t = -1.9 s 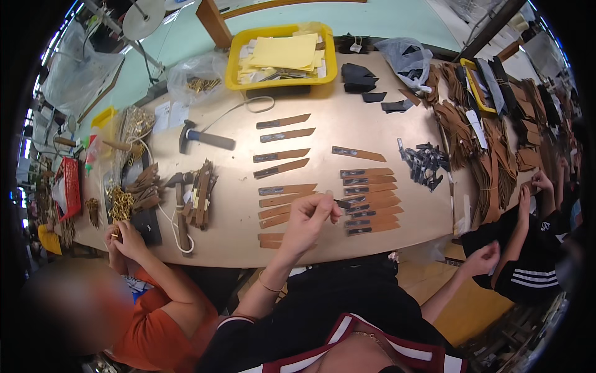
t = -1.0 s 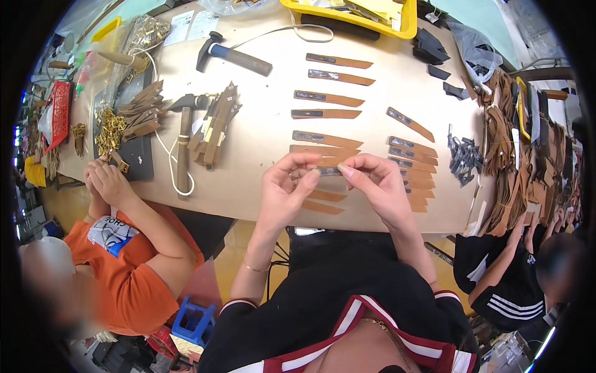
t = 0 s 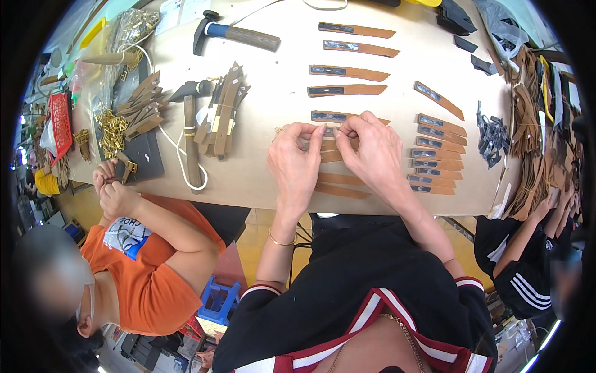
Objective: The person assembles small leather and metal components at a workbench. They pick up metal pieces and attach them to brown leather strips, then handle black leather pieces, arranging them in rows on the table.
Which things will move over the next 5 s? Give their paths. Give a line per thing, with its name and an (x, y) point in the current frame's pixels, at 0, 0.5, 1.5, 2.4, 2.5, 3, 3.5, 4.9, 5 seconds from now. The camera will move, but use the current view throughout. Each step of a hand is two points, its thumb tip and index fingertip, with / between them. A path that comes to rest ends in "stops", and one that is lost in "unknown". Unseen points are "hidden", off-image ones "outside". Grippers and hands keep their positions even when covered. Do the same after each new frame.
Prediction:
small black adhesive strip: hidden hidden hidden hidden hidden hidden (477, 129) (325, 148) (324, 148)
right hand: (342, 133)/(348, 137) (342, 134)/(348, 137) (364, 145)/(348, 128) (474, 130)/(478, 126) (477, 131)/(480, 127) (482, 135)/(484, 130) (480, 140)/(486, 128) (340, 147)/(339, 135) (338, 146)/(340, 133)

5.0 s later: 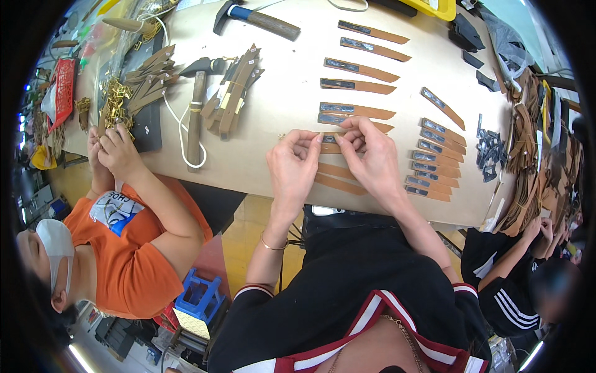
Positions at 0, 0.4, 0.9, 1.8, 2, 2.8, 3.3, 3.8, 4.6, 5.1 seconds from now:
small black adhesive strip: hidden hidden hidden hidden hidden (492, 138) (500, 141) (507, 146) (339, 173) (323, 150)
left hand: (318, 136)/(314, 138) (318, 137)/(314, 140) (310, 149)/(318, 133) (295, 146)/(303, 122) (305, 148)/(314, 126) (412, 174)/(430, 164) (478, 132)/(489, 124) (472, 138)/(484, 137) (329, 172)/(329, 164) (317, 150)/(313, 142)
right hand: (343, 140)/(345, 127) (342, 138)/(348, 124) (342, 151)/(331, 132) (477, 140)/(482, 135) (477, 142)/(485, 136) (476, 140)/(486, 137) (483, 144)/(488, 142) (486, 144)/(492, 139) (354, 174)/(353, 166) (341, 150)/(342, 139)

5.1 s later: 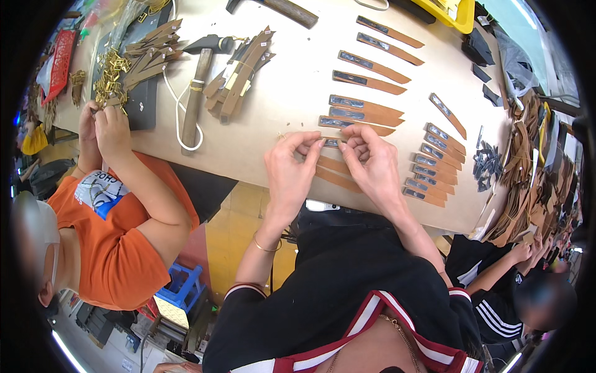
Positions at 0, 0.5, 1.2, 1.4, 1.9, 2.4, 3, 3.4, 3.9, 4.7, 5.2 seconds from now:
small black adhesive strip: hidden hidden hidden hidden hidden hidden hidden (524, 177) (511, 164) (392, 187) (318, 170)
left hand: (319, 143)/(316, 134) (319, 143)/(317, 135) (290, 157)/(309, 136) (283, 154)/(305, 132) (289, 139)/(301, 119) (375, 153)/(391, 143) (484, 154)/(493, 136) (484, 159)/(494, 138) (506, 155)/(503, 148) (369, 174)/(366, 168) (307, 163)/(300, 164)
right hand: (344, 146)/(346, 134) (343, 146)/(348, 133) (352, 170)/(348, 144) (357, 163)/(354, 145) (480, 153)/(484, 151) (484, 154)/(487, 147) (494, 156)/(496, 153) (513, 172)/(510, 171) (499, 164)/(501, 156) (385, 189)/(387, 167) (333, 169)/(332, 152)

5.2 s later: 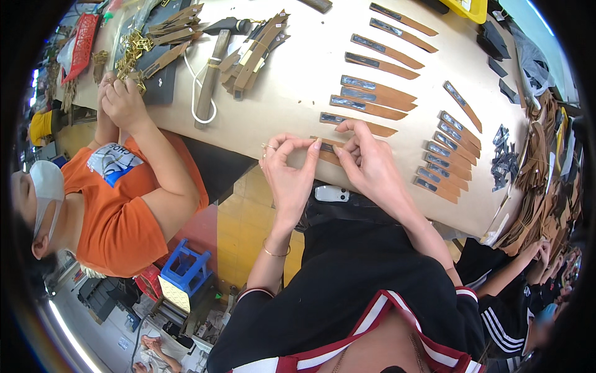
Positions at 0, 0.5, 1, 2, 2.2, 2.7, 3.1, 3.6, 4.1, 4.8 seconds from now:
small black adhesive strip: (326, 147) (326, 145) (326, 144) (329, 132) stops
small black adhesive strip: hidden hidden hidden hidden hidden (495, 132) (498, 134) (513, 145) (413, 134) (323, 164)
left hand: (318, 144)/(311, 145) (319, 142)/(313, 144) (305, 161)/(319, 144) (450, 127)/(475, 124) (481, 126)/(496, 127) (476, 123)/(493, 127) (478, 125)/(494, 127) (514, 153)/(514, 143) (409, 130)/(409, 123) (311, 161)/(313, 157)
right hand: (343, 152)/(343, 134) (343, 148)/(344, 129) (342, 168)/(333, 150) (491, 136)/(498, 141) (491, 136)/(497, 140) (494, 134)/(494, 137) (505, 138)/(503, 139) (513, 150)/(511, 144) (423, 145)/(417, 135) (337, 171)/(342, 174)

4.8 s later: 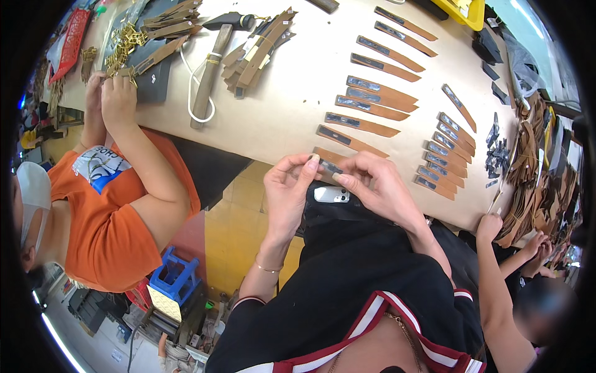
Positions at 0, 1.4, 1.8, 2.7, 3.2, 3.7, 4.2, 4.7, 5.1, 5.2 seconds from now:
small black adhesive strip: (327, 165) (330, 157) (326, 159) (343, 155) stops
left hand: (315, 162)/(316, 157) (321, 156)/(317, 155) (303, 163)/(306, 148) (287, 158)/(293, 139) (325, 115)/(333, 93) (397, 123)/(410, 93) (428, 191)/(440, 152) (444, 104)/(447, 97) (440, 104)/(444, 99) (439, 104)/(444, 100)
right hand: (342, 171)/(345, 174) (341, 159)/(349, 161) (333, 172)/(331, 154) (404, 160)/(403, 143) (477, 151)/(484, 141) (506, 153)/(508, 148) (473, 148)/(475, 137) (450, 118)/(454, 102) (448, 127)/(454, 110) (448, 127)/(454, 111)

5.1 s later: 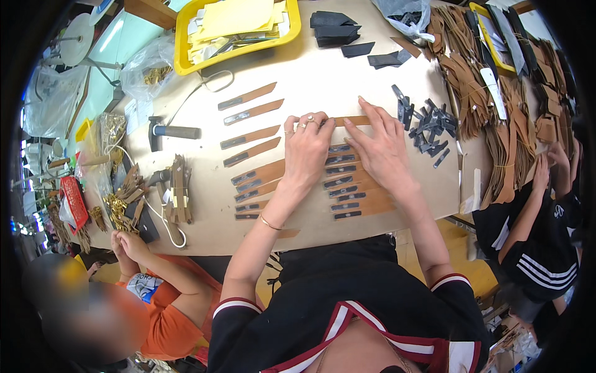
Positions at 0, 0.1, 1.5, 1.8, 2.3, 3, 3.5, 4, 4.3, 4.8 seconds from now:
left hand: (329, 129)/(331, 121) (327, 130)/(331, 121) (342, 151)/(341, 148) (328, 159)/(337, 142) (339, 152)/(339, 140) (341, 158)/(343, 142) (276, 144)/(280, 162) (338, 169)/(345, 150) (336, 173)/(343, 150) (305, 149)/(312, 150)
right hand: (352, 142)/(348, 122) (352, 142)/(348, 122) (360, 157)/(355, 136) (351, 151)/(349, 127) (359, 172)/(358, 151) (359, 173)/(358, 151) (358, 173)/(358, 150) (360, 179)/(359, 156) (357, 180)/(358, 157) (352, 180)/(355, 157)

